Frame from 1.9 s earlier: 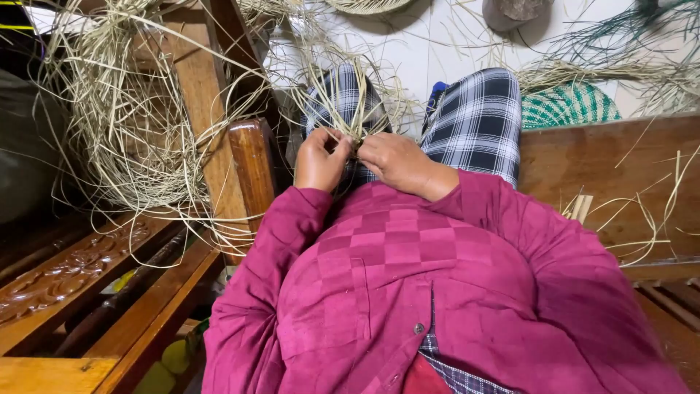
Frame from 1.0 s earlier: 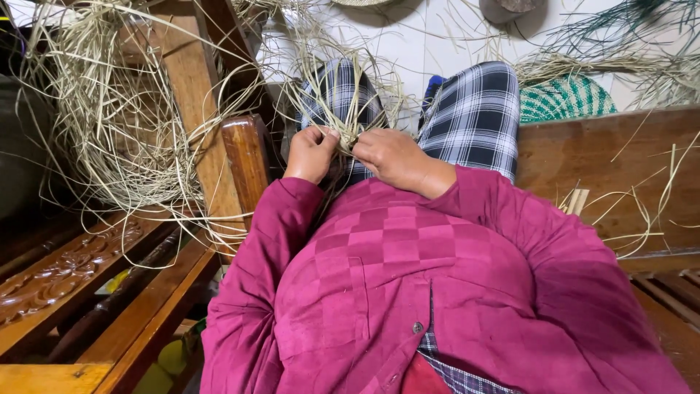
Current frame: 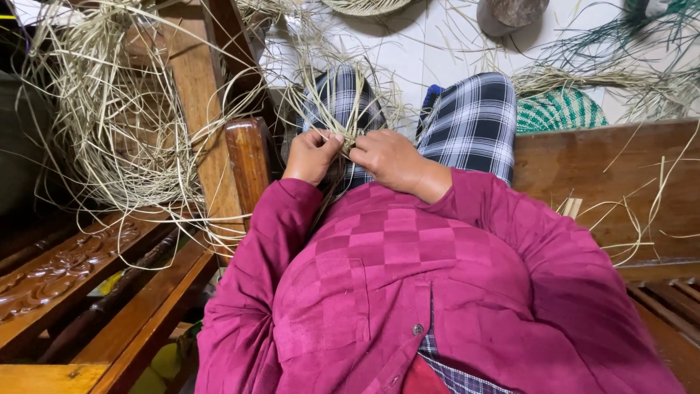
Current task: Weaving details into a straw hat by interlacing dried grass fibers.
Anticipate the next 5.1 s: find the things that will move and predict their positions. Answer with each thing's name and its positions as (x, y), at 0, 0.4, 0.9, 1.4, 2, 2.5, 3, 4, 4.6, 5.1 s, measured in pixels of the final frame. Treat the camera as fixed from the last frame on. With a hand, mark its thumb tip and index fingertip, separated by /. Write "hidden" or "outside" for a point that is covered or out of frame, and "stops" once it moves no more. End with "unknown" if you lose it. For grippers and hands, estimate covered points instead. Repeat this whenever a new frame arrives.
right hand: (351, 158)/(361, 157) (351, 157)/(361, 154) (348, 136)/(343, 130) (294, 114)/(305, 117) (325, 123)/(328, 126) (323, 131)/(330, 129) (340, 152)/(345, 149) (348, 146)/(348, 146) (318, 110)/(317, 113) (475, 14)/outside

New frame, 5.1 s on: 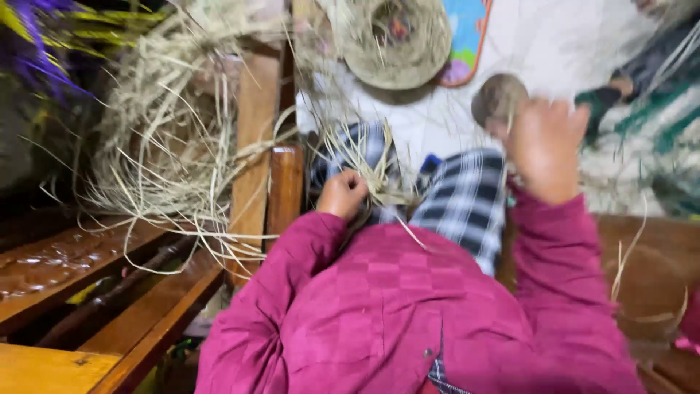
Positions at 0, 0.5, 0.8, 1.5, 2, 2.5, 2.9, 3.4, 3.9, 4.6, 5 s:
small woven straw piece with loose fibers: (378, 186) (369, 175) (372, 175) (364, 187) (363, 187) (368, 185) (371, 177) (378, 175) stops
long dried grass strand: hidden hidden hidden hidden hidden hidden hidden hidden hidden (331, 25) (319, 41)
left hand: (362, 182)/(360, 189) (362, 181)/(360, 186) (364, 176)/(360, 182) (245, 89)/(245, 94) (347, 195)/(343, 191) (351, 193)/(344, 195) (357, 188)/(353, 179) (263, 127)/(257, 116) (272, 77)/(223, 35) (280, 65)/(239, 31) (280, 64)/(242, 25)
right hand: (496, 116)/(523, 100) (365, 204)/(377, 198) (371, 203)/(377, 197) (370, 201)/(373, 200) (373, 201)/(381, 200) (425, 183)/(427, 179) (384, 184)/(381, 172) (400, 137)/(397, 132) (375, 25)/(365, 15) (348, 9)/(342, 26) (339, 49)/(335, 53)

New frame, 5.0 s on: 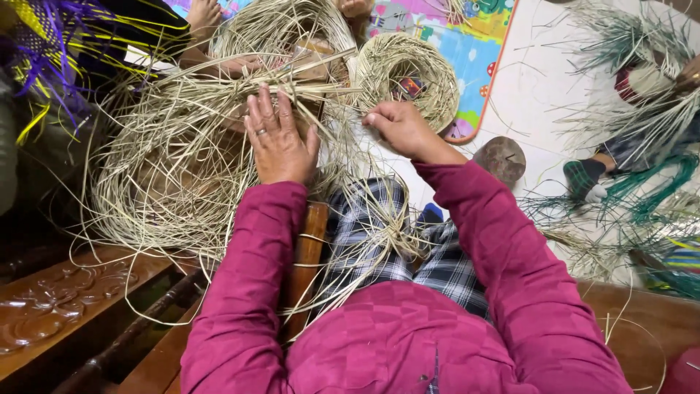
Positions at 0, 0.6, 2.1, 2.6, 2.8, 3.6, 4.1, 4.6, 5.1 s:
small woven straw piece with loose fibers: (392, 234) (392, 234) (392, 237) (390, 236) (372, 248) stops
long dried grass strand: (350, 112) hidden (202, 136) (203, 170) (239, 186) (242, 184) (72, 292) (268, 233) (348, 247)
left hand: (310, 126)/(280, 91) (302, 130)/(273, 92) (175, 151)/(176, 149) (197, 183)/(199, 180) (235, 195)/(238, 193) (251, 195)/(258, 199) (132, 319)/(134, 323) (241, 241)/(237, 233) (355, 254)/(350, 243)
right hand: (368, 120)/(363, 122) (448, 119)/(450, 95) (396, 268)/(395, 267) (394, 266)/(393, 267) (381, 258)/(374, 255) (299, 147)/(261, 137) (305, 136)/(272, 127) (310, 230)/(291, 224) (357, 241)/(343, 244)

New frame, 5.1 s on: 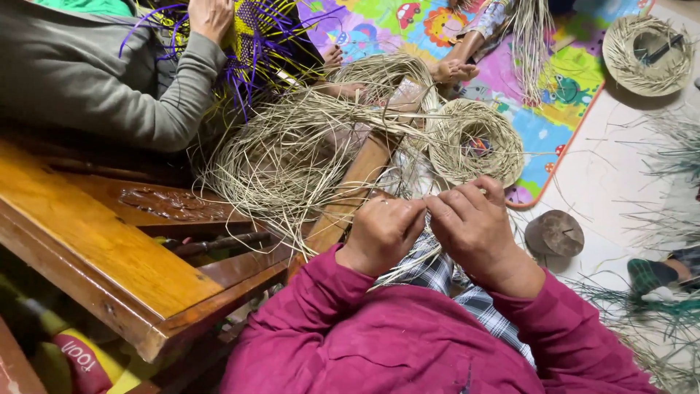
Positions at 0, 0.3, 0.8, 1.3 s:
long dried grass strand: (424, 204) (437, 207) (490, 217) (515, 232)
left hand: (428, 210)/(427, 202) (424, 217)/(431, 211) (415, 262)/(415, 262) (418, 251)/(420, 249)
right hand: (432, 202)/(422, 199) (444, 199)/(442, 195) (567, 186)/(556, 186) (622, 216)/(612, 217)

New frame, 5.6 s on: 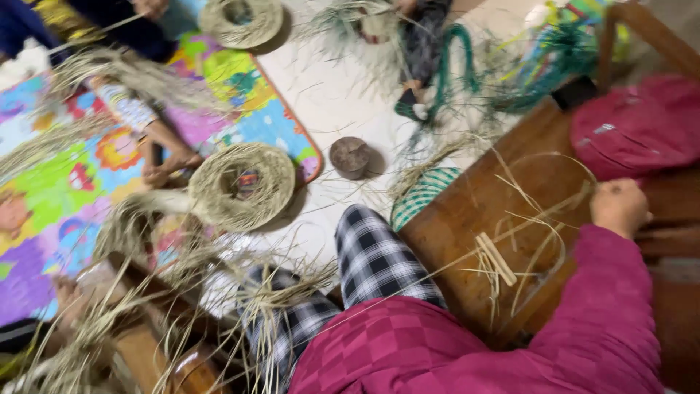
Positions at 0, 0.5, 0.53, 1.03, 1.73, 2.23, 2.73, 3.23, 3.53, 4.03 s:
long dried grass strand: (448, 266) (347, 336) (347, 335) (351, 292) (267, 277) (256, 277) (232, 289) (269, 287) (257, 298) (227, 332)
right hand: (613, 188)/(606, 192) (635, 192)/(629, 210) unknown

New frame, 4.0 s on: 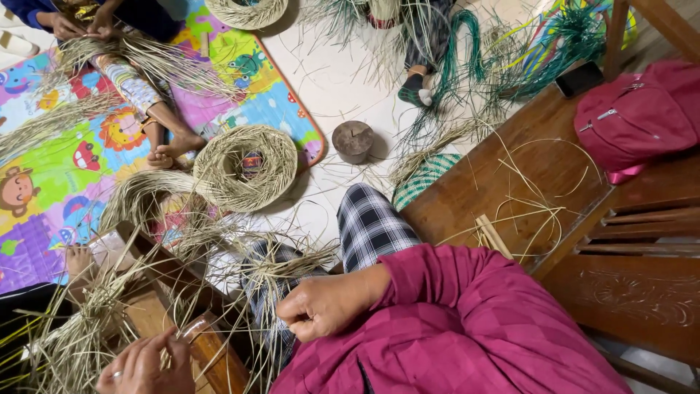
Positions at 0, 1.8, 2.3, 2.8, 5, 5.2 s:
long dried grass strand: (230, 331) (107, 384) (377, 266) (411, 304) (206, 316) (255, 309)
left hand: (164, 335)/(169, 339) outside unknown
right hand: (300, 327)/(313, 320) (382, 156)/(386, 165) (594, 107)/(591, 111) (525, 102)/(536, 99) (289, 272)/(284, 278) (276, 298)/(273, 298)

